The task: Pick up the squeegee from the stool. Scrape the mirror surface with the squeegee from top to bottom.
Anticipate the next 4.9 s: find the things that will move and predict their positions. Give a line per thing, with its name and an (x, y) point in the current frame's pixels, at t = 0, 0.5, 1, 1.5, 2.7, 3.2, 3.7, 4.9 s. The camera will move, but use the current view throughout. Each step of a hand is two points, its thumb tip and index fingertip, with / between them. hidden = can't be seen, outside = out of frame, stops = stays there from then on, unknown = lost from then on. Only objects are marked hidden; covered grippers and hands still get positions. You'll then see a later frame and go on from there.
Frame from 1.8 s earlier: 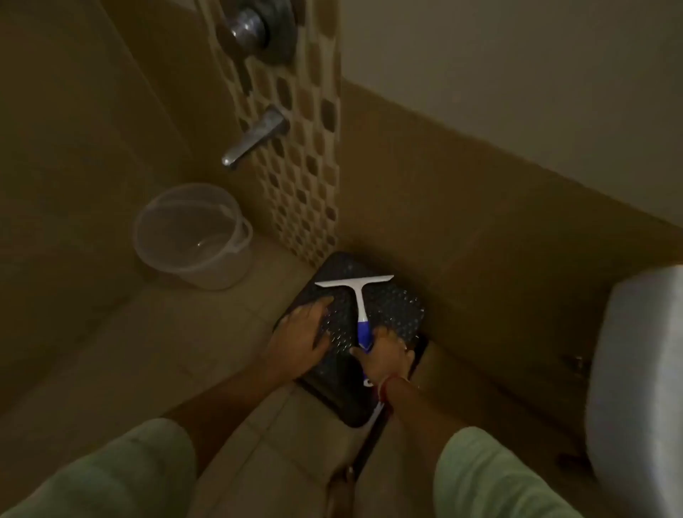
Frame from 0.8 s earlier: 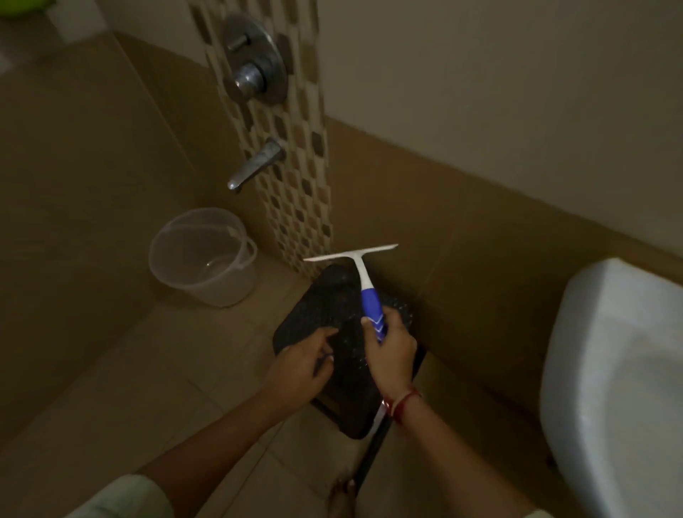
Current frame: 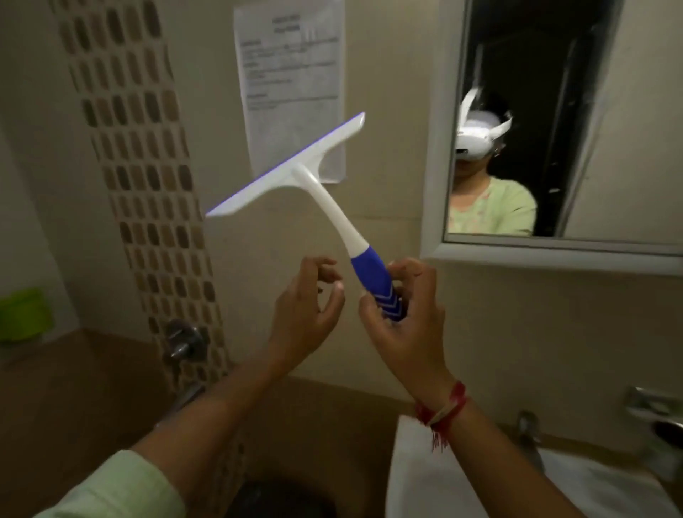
white squeegee with blue handle: (339, 222) outside outside outside outside outside outside (601, 9)
left hand: (343, 284)/(332, 263) (486, 120)/(471, 94) (483, 54)/outside (462, 32)/outside (445, 40)/outside (441, 49)/outside (438, 52)/outside (442, 56)/(452, 33)
right hand: (361, 292)/(387, 265) (661, 143)/outside outside outside outside outside outside (560, 95)/(595, 45)

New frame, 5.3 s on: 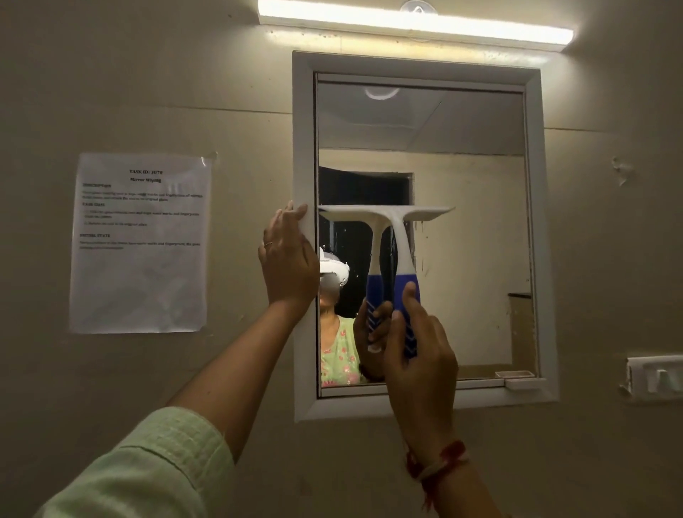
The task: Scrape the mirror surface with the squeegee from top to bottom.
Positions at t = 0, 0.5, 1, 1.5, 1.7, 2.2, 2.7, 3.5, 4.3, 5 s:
white squeegee with blue handle: (404, 256) (406, 271) (405, 286) (404, 293) (404, 313) (404, 321) (405, 329) (405, 392) (407, 391) (411, 430)
left hand: (300, 229)/(305, 211) (299, 233)/(305, 219) (299, 243)/(305, 225) (298, 247)/(305, 229) (297, 249)/(305, 229) (298, 249)/(306, 231) (297, 248)/(304, 230) stops
right hand: (390, 318)/(405, 283) (398, 334)/(411, 298) (400, 352)/(411, 316) (398, 360)/(408, 326) (397, 384)/(406, 349) (397, 389)/(407, 355) (396, 399)/(409, 365) (396, 473)/(407, 431) (399, 473)/(411, 431) (403, 512)/(412, 471)

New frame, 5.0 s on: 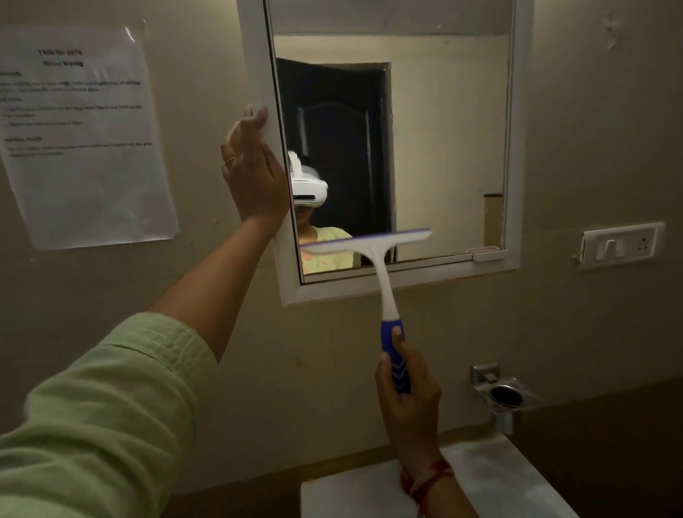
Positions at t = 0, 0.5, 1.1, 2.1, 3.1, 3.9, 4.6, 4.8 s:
white squeegee with blue handle: (386, 296) (386, 317) (387, 318) (463, 173) outside (446, 3) (453, 124) (454, 94)
right hand: (381, 356)/(388, 327) (386, 375)/(392, 346) (386, 377)/(395, 347) (444, 245)/(472, 208) (434, 33)/outside (432, 73)/(468, 17) (440, 187)/(473, 140) (444, 160)/(479, 109)

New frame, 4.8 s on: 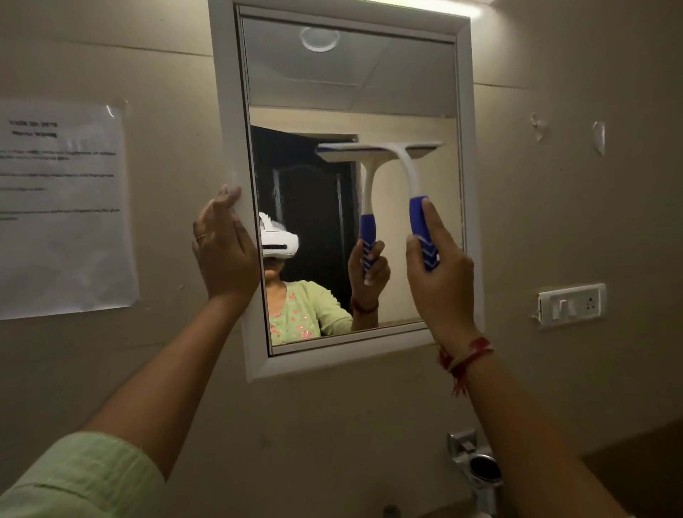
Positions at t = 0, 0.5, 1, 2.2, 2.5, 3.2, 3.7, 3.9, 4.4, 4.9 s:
white squeegee with blue handle: (414, 183) (414, 207) (418, 222) (423, 321) (422, 296) (425, 369) (428, 362) (428, 357) (431, 377) (465, 164)
right hand: (408, 238)/(436, 196) (407, 263)/(432, 221) (417, 280)/(441, 238) (417, 396)/(440, 350) (417, 363)/(441, 320) (420, 445)/(442, 396) (431, 437)/(449, 387) (434, 432)/(449, 382) (436, 457)/(451, 404) (460, 222)/(485, 185)

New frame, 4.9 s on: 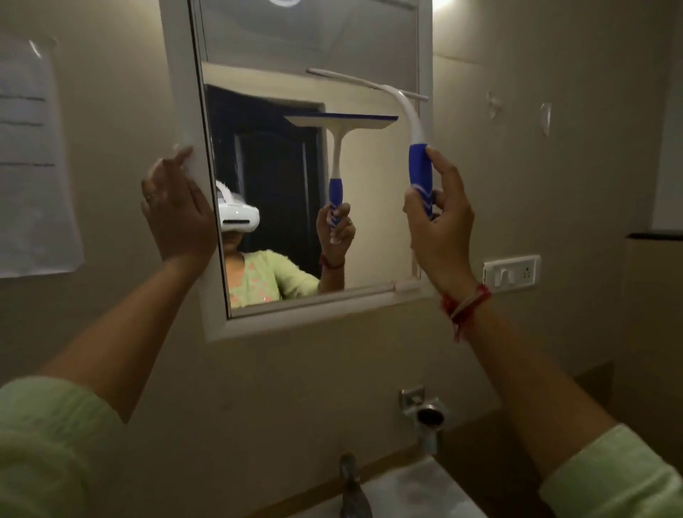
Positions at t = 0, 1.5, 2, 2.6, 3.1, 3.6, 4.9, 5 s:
white squeegee with blue handle: (416, 130) (397, 116) (397, 147) (397, 164) (397, 200) (398, 228) (406, 297) (406, 298)
right hand: (410, 187)/(434, 152) (392, 167)/(409, 138) (395, 199)/(412, 168) (395, 215)/(412, 186) (394, 253)/(408, 225) (395, 283)/(410, 255) (402, 357)/(416, 323) (403, 359)/(416, 324)

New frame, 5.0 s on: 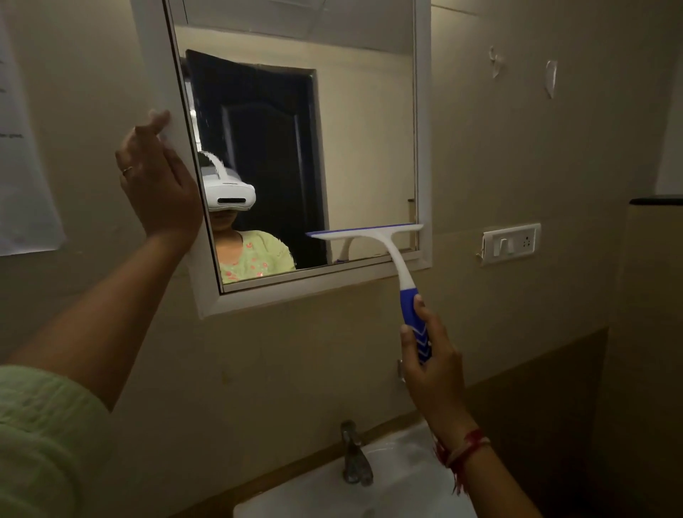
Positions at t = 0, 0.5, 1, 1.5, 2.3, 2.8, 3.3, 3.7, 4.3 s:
white squeegee with blue handle: (403, 270) (406, 283) (423, 285) (416, 233) (331, 88) (327, 38) outside outside outside
right hand: (401, 331)/(413, 296) (408, 343)/(420, 306) (424, 350)/(436, 313) (413, 301)/(425, 278) (335, 159)/(360, 125) (328, 110)/(351, 71) (283, 28)/outside (279, 22)/outside outside

